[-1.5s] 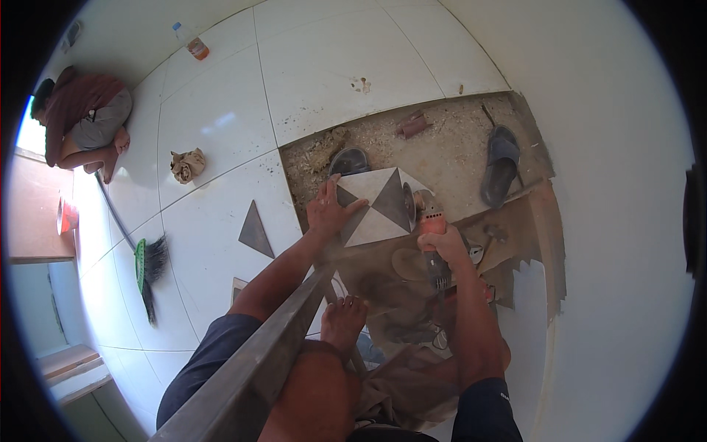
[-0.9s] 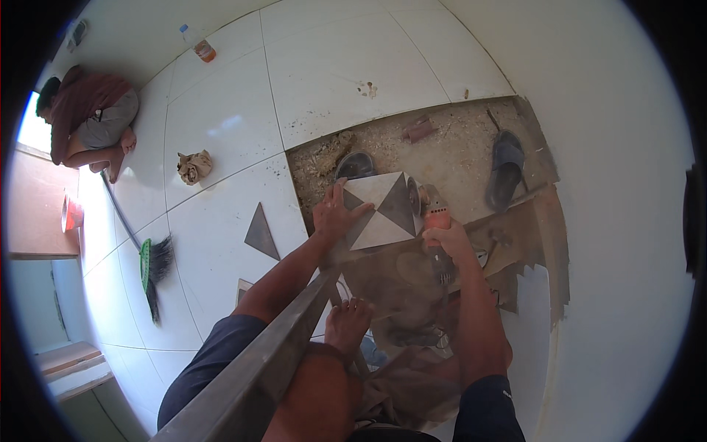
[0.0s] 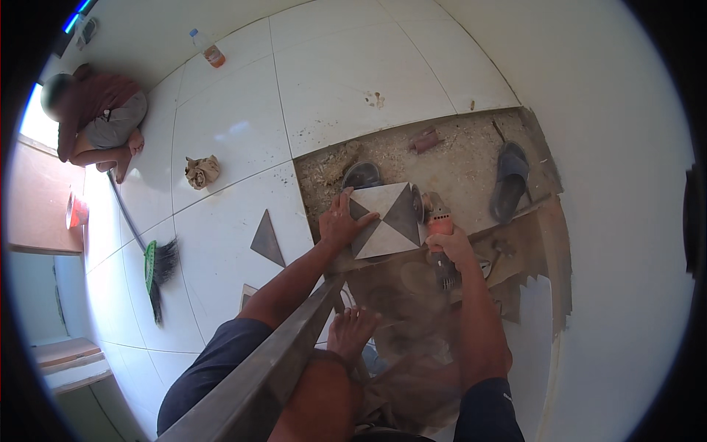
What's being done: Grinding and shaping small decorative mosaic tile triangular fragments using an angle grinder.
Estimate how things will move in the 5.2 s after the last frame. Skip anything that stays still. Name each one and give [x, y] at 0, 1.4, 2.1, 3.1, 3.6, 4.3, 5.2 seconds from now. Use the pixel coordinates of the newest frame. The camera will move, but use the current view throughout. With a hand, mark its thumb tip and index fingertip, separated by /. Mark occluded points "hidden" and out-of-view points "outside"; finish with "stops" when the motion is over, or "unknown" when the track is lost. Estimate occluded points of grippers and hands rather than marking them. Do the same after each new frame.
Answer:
orange angle grinder: [440, 230] [444, 221] [448, 222] [483, 241] [533, 294] [518, 296] [474, 283]
white triangular tile piece: hidden hidden hidden [435, 214] [434, 217] [434, 201] [462, 173]
left hand: [376, 217]/[348, 189] [382, 216]/[353, 189] [385, 216]/[358, 188] [369, 200]/[348, 173] [414, 225]/[433, 207] [428, 217]/[433, 200] [444, 164]/[440, 164]
right hand: [429, 240]/[432, 232] [435, 227]/[438, 221] [438, 228]/[441, 222] [471, 245]/[474, 236] [526, 296]/[526, 292] [514, 295]/[507, 290] [456, 293]/[466, 281]

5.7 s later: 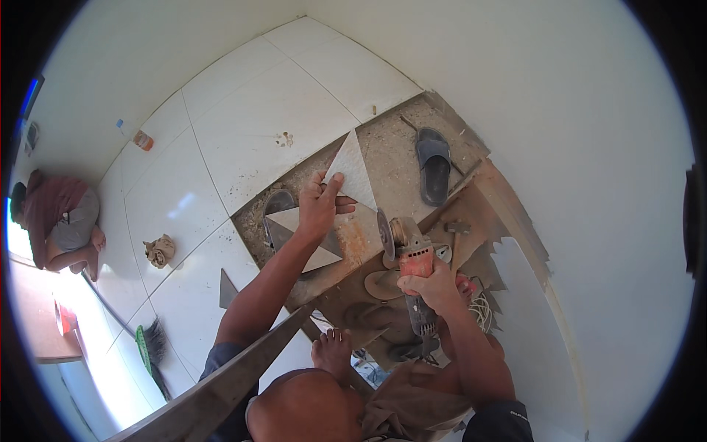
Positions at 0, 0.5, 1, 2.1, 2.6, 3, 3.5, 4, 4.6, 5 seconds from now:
orange angle grinder: [415, 266] [415, 267] [418, 265] [422, 260] [424, 258] [429, 255] [432, 254] [430, 256] [418, 268] [418, 271]
white triangular tile piece: [351, 175] [350, 176] [357, 184] [374, 209] [380, 217] [387, 227] [387, 230] [385, 228] [360, 199] [337, 182]
left hand: [340, 174]/[340, 173] [339, 175]/[338, 176] [346, 182]/[343, 179] [363, 208]/[362, 205] [367, 218]/[367, 216] [372, 227]/[373, 225] [373, 230]/[374, 229] [371, 229]/[371, 228] [350, 200]/[348, 199] [323, 186]/[323, 187]
right hand: [401, 281]/[408, 266] [402, 281]/[406, 264] [404, 280]/[410, 266] [408, 272]/[413, 261] [411, 268]/[415, 259] [415, 264]/[419, 259] [418, 263]/[422, 258] [416, 265]/[420, 261] [406, 281]/[410, 267] [408, 285]/[410, 271]

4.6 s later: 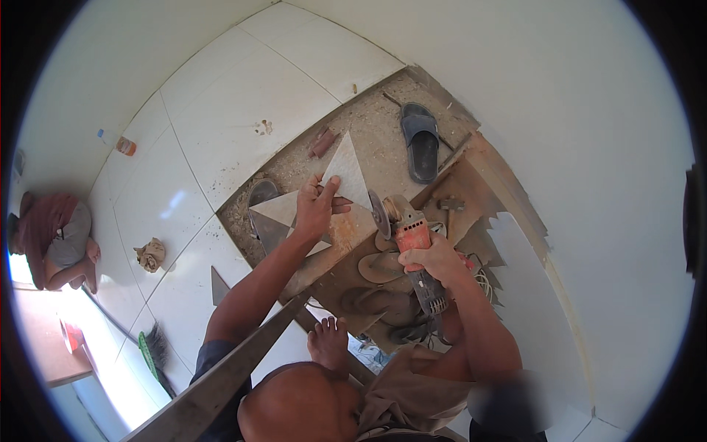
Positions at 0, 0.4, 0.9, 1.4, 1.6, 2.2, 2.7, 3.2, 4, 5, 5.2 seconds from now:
orange angle grinder: [414, 244] [415, 247] [442, 226] [448, 226] [449, 224] [444, 227] [415, 275] [410, 264] [385, 273] [379, 285] [378, 284]
grey and white patterned square tile: [285, 223] [285, 223] [285, 223] [285, 223] [285, 223] [317, 207] [346, 209] [307, 214] [319, 216] stops
white triangular tile piece: [347, 176] [319, 161] [201, 305] [215, 313] stops
left hand: [337, 177]/[336, 176] [307, 165]/[309, 166] [246, 309]/[243, 304] [287, 315]/[282, 305] [261, 263]/[254, 264] [292, 218]/[292, 225] [323, 208]/[320, 208] [280, 200]/[279, 213] [295, 205]/[290, 217] stops
right hand: [402, 258]/[405, 243] [405, 262]/[407, 247] [434, 235]/[435, 227] [440, 232]/[440, 228] [440, 230]/[442, 226] [438, 235]/[438, 229] [410, 282]/[410, 275] [403, 275]/[400, 264] [377, 281]/[378, 274] [370, 294]/[372, 285] [370, 293]/[373, 285]

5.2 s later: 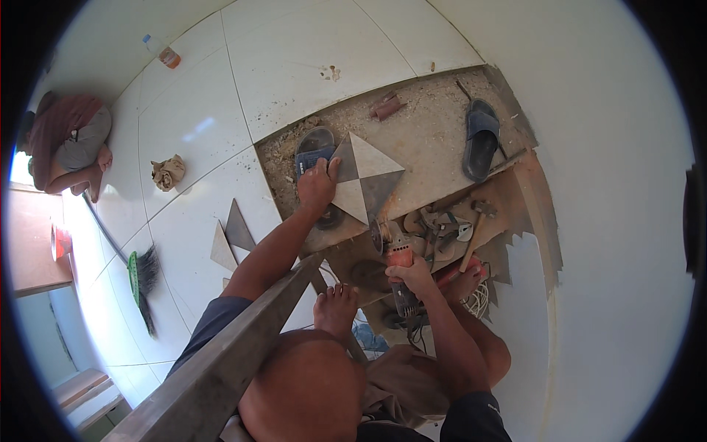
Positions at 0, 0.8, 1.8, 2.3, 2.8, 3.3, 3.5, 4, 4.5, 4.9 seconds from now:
orange angle grinder: [399, 263] [401, 261] [401, 262] [402, 259] [402, 257] [402, 255] [402, 253] [402, 248] [402, 244] [401, 241]
right hand: [389, 270]/[393, 262] [390, 270]/[394, 262] [390, 270]/[394, 261] [391, 268]/[394, 259] [391, 265]/[395, 256] [390, 261]/[394, 253] [390, 259]/[394, 251] [390, 256]/[395, 248] [389, 252]/[394, 245] [390, 250]/[395, 245]

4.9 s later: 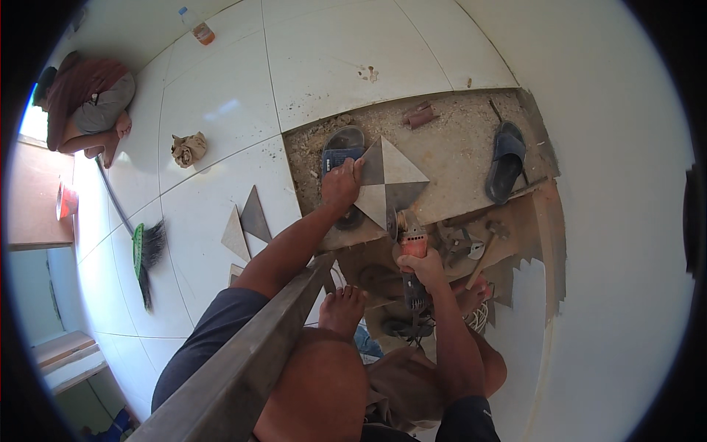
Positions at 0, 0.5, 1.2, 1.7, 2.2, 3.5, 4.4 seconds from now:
orange angle grinder: [413, 252] [413, 247] [414, 240] [413, 235] [414, 231] [414, 222] [415, 215]
right hand: [401, 258]/[407, 254] [401, 254]/[407, 250] [401, 247]/[407, 246] [401, 241]/[406, 239] [402, 237]/[406, 232] [403, 228]/[407, 219] [403, 221]/[407, 212]

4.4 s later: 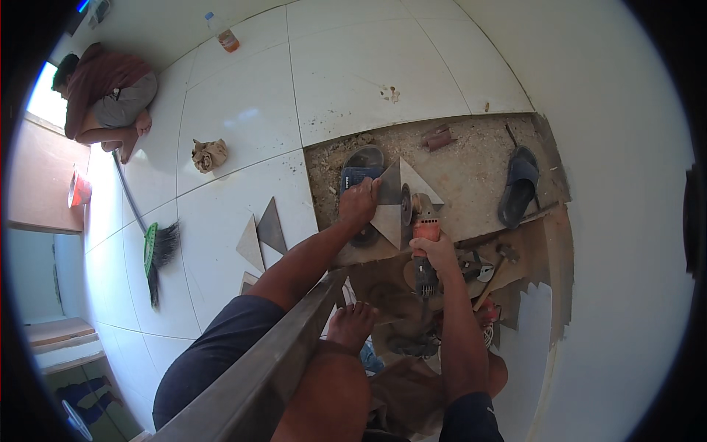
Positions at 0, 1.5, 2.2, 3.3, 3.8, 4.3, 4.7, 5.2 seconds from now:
orange angle grinder: [425, 235] [426, 216] [426, 211] [427, 201] [427, 195] stops
right hand: [414, 241]/[418, 233] [414, 223]/[418, 219] [415, 217]/[419, 214] [416, 207]/[420, 202] [417, 201]/[421, 196] [416, 196]/[420, 191] [417, 194]/[420, 189] [418, 200]/[422, 195]

